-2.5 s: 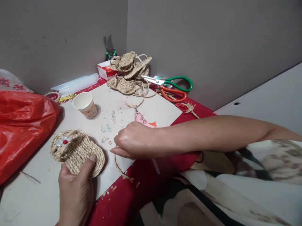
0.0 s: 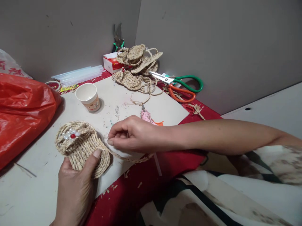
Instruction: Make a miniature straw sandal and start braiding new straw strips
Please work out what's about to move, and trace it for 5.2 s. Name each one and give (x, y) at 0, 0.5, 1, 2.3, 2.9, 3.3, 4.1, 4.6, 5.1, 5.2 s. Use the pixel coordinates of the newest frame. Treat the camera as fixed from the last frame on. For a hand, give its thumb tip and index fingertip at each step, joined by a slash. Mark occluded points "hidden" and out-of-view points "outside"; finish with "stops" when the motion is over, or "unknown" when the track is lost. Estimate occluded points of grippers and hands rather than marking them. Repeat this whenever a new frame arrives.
miniature straw sandal with bead flower: (82, 149) (86, 150) (84, 150) (84, 151) (85, 150) (84, 150) (84, 150) (85, 145) (89, 144) (91, 144)
short braided straw strip: (130, 159) (134, 168) (135, 170) (129, 179) (132, 179) (132, 174) (132, 175) (128, 159) (131, 162) (132, 165)
pink hot glue gun: (149, 119) (149, 119) (149, 119) (149, 119) (149, 119) (149, 119) (149, 119) (150, 126) (182, 109) (193, 103)
left hand: (97, 151)/(87, 144) (102, 153)/(91, 149) (102, 154)/(91, 149) (99, 159)/(89, 147) (101, 156)/(90, 146) (101, 155)/(90, 144) (97, 153)/(87, 139) (95, 150)/(84, 134) (96, 149)/(88, 134) (97, 149)/(88, 134)
right hand: (112, 144)/(114, 147) (107, 154)/(113, 154) (107, 158)/(107, 146) (111, 150)/(114, 157) (109, 158)/(114, 156) (106, 153)/(117, 155) (110, 151)/(122, 155) (159, 132)/(153, 125) unknown

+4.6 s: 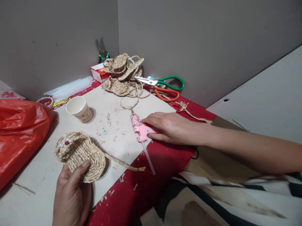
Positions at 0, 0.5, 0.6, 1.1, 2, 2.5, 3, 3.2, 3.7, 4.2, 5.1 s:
miniature straw sandal with bead flower: (80, 156) (84, 154) (85, 154) (90, 155) (90, 156) (82, 155) (82, 154) (84, 154) (86, 155) (84, 159) (82, 159)
short braided straw strip: (123, 163) (125, 166) (127, 169) (130, 181) (128, 182) (124, 174) (123, 171) (123, 171) (126, 176) (124, 188) (121, 188)
pink hot glue gun: (141, 129) (161, 112) (169, 106) (137, 147) (134, 147) (138, 133) (130, 129) stops
left hand: (89, 159)/(79, 145) (91, 158)/(82, 144) (91, 159)/(83, 145) (96, 161)/(87, 145) (95, 161)/(86, 145) (89, 158)/(80, 145) (89, 159)/(79, 144) (91, 158)/(82, 144) (93, 159)/(84, 144) (95, 163)/(85, 147) (92, 160)/(85, 148)

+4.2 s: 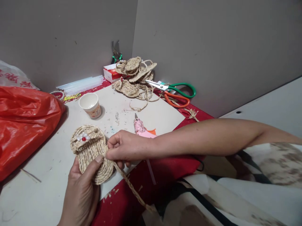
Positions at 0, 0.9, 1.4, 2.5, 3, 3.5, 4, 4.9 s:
miniature straw sandal with bead flower: (92, 153) (89, 153) (90, 153) (101, 150) (104, 150) (105, 150) (102, 147) (105, 146)
short braided straw strip: (131, 186) (127, 187) (122, 198) (108, 166) (109, 160) (110, 173) (109, 168) (113, 172)
left hand: (103, 158)/(93, 142) (100, 155)/(92, 143) (99, 154)/(91, 144) (104, 172)/(91, 152) (94, 151)/(103, 144) (103, 154)/(103, 147) (92, 151)/(92, 146) (103, 151)/(102, 143)
right hand: (106, 161)/(116, 158) (121, 156)/(113, 150) (118, 185)/(113, 177) (119, 168)/(123, 168) (118, 163)/(114, 164) (117, 178)/(112, 174) (129, 141)/(133, 148) (124, 174)/(125, 160)

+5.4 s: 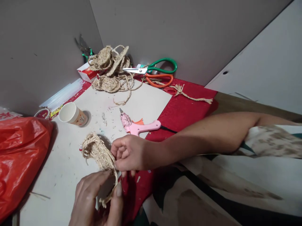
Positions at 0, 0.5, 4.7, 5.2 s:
miniature straw sandal with bead flower: (99, 153) (100, 153) (104, 160) (105, 162)
short braided straw strip: (116, 181) (107, 172) (112, 166) (116, 165)
left hand: (113, 185)/(109, 179) (95, 175)/(93, 163) (112, 174)/(111, 168) unknown
right hand: (117, 171)/(114, 161) (118, 171)/(116, 159) (107, 162)/(119, 168) (115, 160)/(119, 166)

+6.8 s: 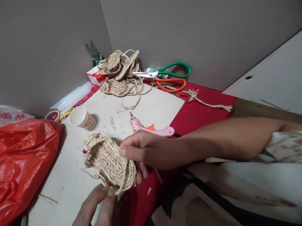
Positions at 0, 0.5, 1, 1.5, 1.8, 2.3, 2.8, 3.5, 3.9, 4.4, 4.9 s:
miniature straw sandal with bead flower: (109, 161) (110, 158) (111, 155) (112, 154) (112, 157) (113, 161) (112, 158) (107, 164) (107, 160) (110, 160) (103, 157)
short braided straw strip: hidden hidden (115, 176) (115, 173) (119, 181) (124, 185) (122, 183) (121, 187) (121, 174) (121, 171) (117, 175)
right hand: (118, 156)/(129, 169) (121, 156)/(132, 166) (122, 158)/(138, 162) (121, 154)/(132, 167) (118, 159)/(131, 169) (117, 161)/(131, 171) (122, 161)/(133, 167) (112, 141)/(126, 170) (126, 164)/(119, 162) (123, 161)/(127, 162) (124, 175)/(119, 171)

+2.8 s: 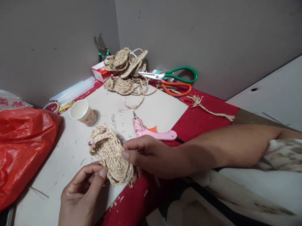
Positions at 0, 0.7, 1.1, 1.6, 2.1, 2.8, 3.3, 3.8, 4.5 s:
miniature straw sandal with bead flower: (111, 155) (106, 161) (106, 157) (108, 158) (101, 153) (111, 150) (116, 152) (118, 148) (105, 147)
short braided straw strip: (119, 181) (118, 185) (120, 173) (119, 169) (114, 173) (122, 173) (122, 175) (119, 173) (106, 163)
left hand: (107, 170)/(101, 172) (109, 171)/(103, 162) (106, 166)/(100, 161) (112, 169)/(106, 158) (109, 165)/(103, 155) (114, 171)/(109, 160) (122, 172)/(121, 159) (123, 172)/(121, 157) (98, 160)/(85, 155)
right hand: (122, 159)/(133, 167) (115, 137)/(126, 169) (127, 163)/(120, 159) (123, 159)/(126, 161) (122, 174)/(118, 170) (124, 170)/(129, 169) (124, 175)/(133, 174) (123, 173)/(131, 174) (128, 142)/(125, 146)

